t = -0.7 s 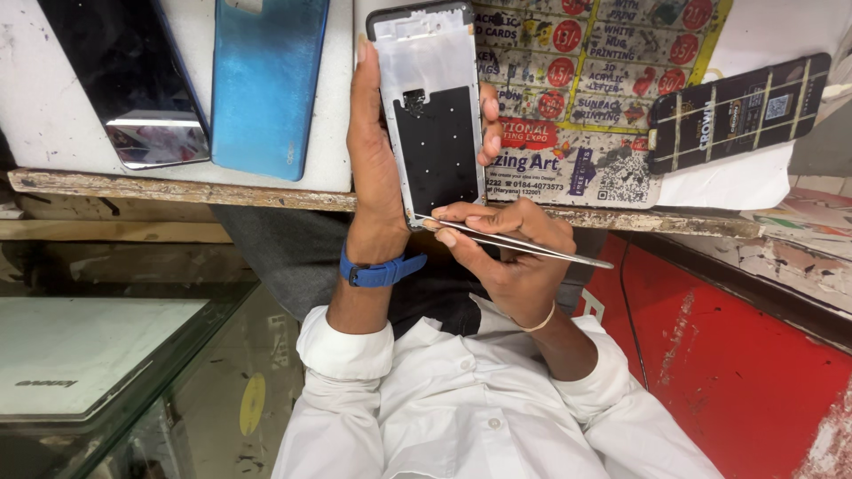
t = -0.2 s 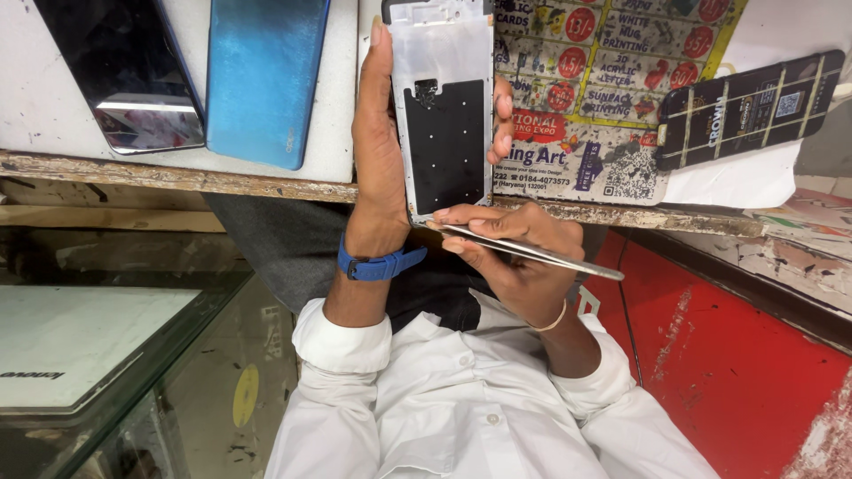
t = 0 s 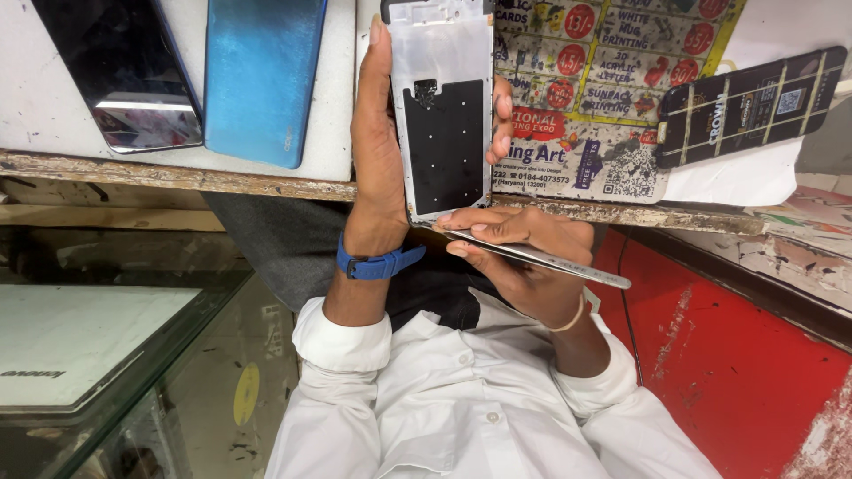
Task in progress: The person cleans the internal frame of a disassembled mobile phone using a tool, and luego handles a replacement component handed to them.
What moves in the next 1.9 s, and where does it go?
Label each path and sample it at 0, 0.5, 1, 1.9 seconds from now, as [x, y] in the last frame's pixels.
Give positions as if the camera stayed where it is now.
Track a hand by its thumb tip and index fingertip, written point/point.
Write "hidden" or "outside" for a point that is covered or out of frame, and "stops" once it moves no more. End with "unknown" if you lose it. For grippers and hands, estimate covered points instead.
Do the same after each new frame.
left hand: [367, 39]/[488, 68] [360, 40]/[481, 41] [362, 38]/[481, 41] [351, 40]/[472, 67]
right hand: [452, 243]/[486, 234] [451, 234]/[485, 227] [452, 232]/[486, 225] [454, 227]/[487, 217]

